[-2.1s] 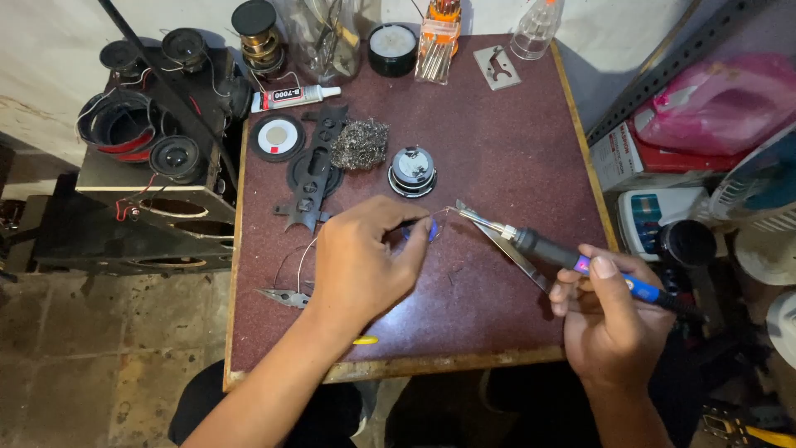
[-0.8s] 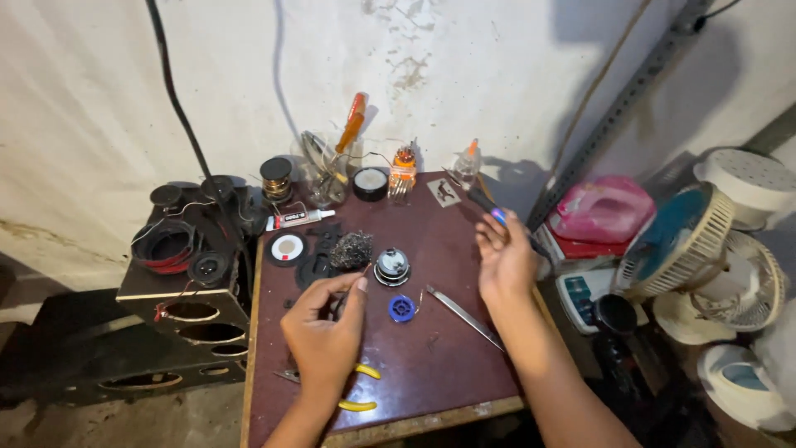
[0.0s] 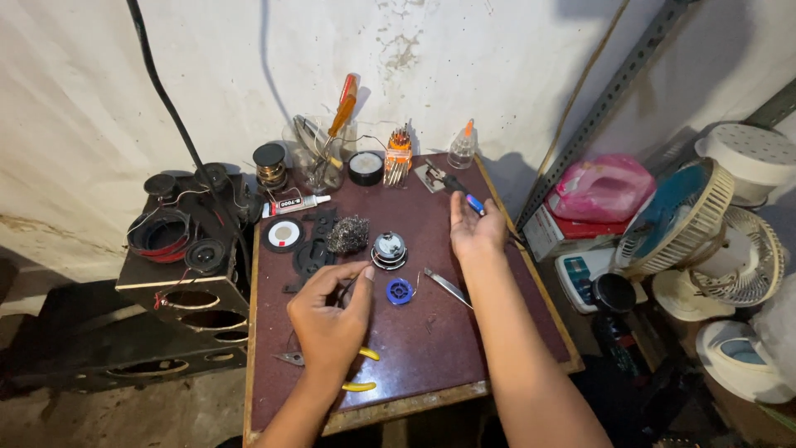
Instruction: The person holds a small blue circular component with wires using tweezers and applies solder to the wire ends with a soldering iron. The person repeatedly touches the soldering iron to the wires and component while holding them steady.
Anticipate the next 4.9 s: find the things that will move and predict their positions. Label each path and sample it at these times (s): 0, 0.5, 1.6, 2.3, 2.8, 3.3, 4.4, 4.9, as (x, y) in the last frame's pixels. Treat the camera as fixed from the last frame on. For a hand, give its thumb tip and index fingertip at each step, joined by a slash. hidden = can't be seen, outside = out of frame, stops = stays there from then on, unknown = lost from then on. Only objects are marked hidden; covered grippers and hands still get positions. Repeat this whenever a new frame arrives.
short thin wire: hidden hidden hidden (419, 289) (422, 291) (422, 294) (430, 305) (424, 300)
left hand: (368, 271)/(370, 264) (370, 271)/(373, 266) (372, 273)/(375, 266) (408, 295)/(409, 292) (409, 298)/(411, 294) (409, 298)/(411, 297) (422, 315)/(423, 300) (415, 302)/(416, 299)
right hand: (492, 203)/(475, 201) (505, 183)/(510, 170) (511, 195)/(507, 177) (424, 291)/(427, 276) (437, 294)/(438, 277) (435, 294)/(432, 285) (435, 311)/(434, 315) (432, 302)/(431, 292)

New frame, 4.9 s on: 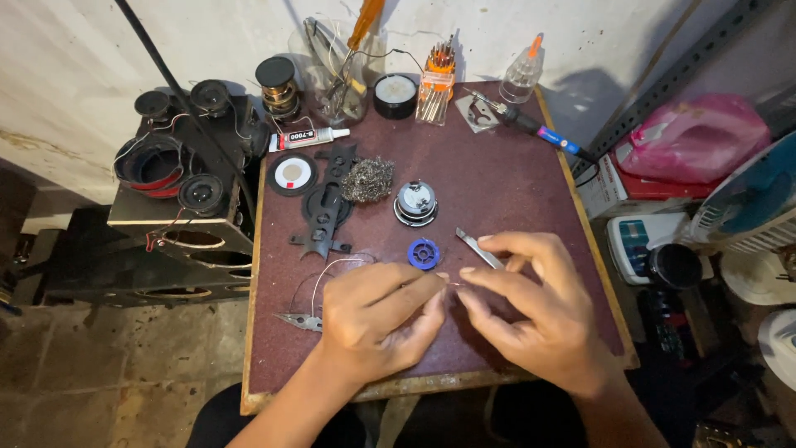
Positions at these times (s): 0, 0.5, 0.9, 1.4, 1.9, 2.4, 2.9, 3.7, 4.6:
blue and black soldering iron: (536, 128) (536, 128) (536, 128) (536, 128) (536, 128) (540, 129) (567, 136) (544, 204) (652, 209)
short thin wire: (454, 284) (453, 287) (442, 275) (424, 252) hidden hidden hidden hidden hidden
left hand: (442, 287)/(444, 284) (444, 290)/(448, 285) (430, 280)/(437, 277) (412, 257)/(424, 255) (403, 246)/(416, 246) (403, 250)/(412, 253) (434, 261)/(430, 262) (543, 192)/(528, 192) (535, 230)/(531, 216)
right hand: (464, 285)/(465, 274) (463, 288)/(465, 283) (453, 279)/(454, 270) (457, 254)/(461, 243) (551, 159)/(559, 150) (541, 137)/(543, 124) (568, 145)/(563, 128) (551, 217)/(547, 199) (653, 199)/(628, 211)

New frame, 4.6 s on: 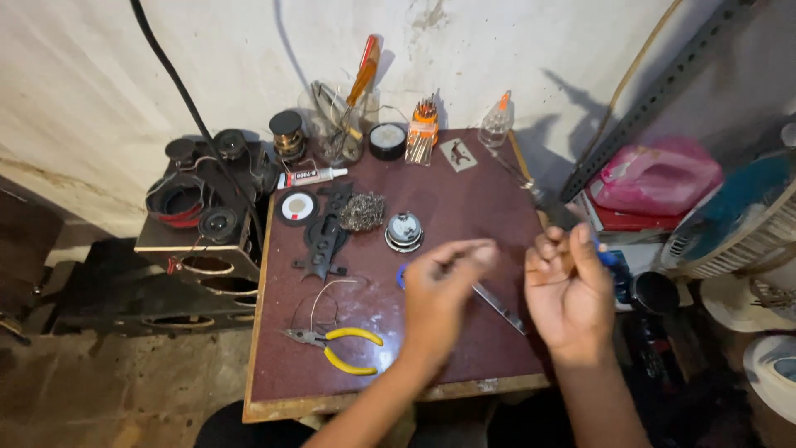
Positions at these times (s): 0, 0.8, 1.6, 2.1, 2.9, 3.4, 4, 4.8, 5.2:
blue and black soldering iron: (572, 227) (521, 252) (509, 284) (508, 291) (506, 300) (502, 301) (498, 299) stops
left hand: (491, 246)/(492, 236) (407, 262)/(408, 260) (413, 261)/(418, 261) (413, 264)/(419, 266) stops
right hand: (587, 222)/(569, 231) (544, 251)/(540, 257) (527, 297)/(522, 282) (521, 304)/(520, 286) (516, 303)/(515, 283) (512, 305)/(512, 286) stops

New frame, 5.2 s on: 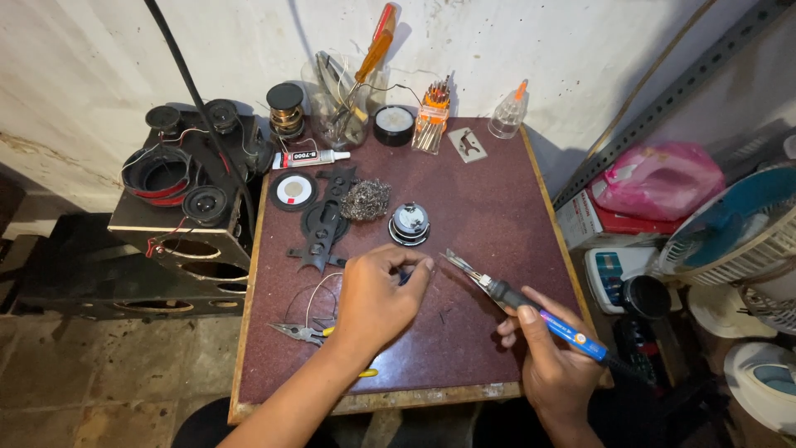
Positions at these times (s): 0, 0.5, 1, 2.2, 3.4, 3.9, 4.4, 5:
blue and black soldering iron: (524, 304) (524, 304) (524, 304) (524, 305) (527, 306) (528, 306) (541, 307) (533, 309)
right hand: (526, 308)/(523, 288) (528, 310)/(527, 287) (526, 309)/(525, 288) (524, 309)/(523, 290) (530, 309)/(526, 289) (531, 311)/(531, 289) (542, 315)/(543, 292) (535, 313)/(534, 294)

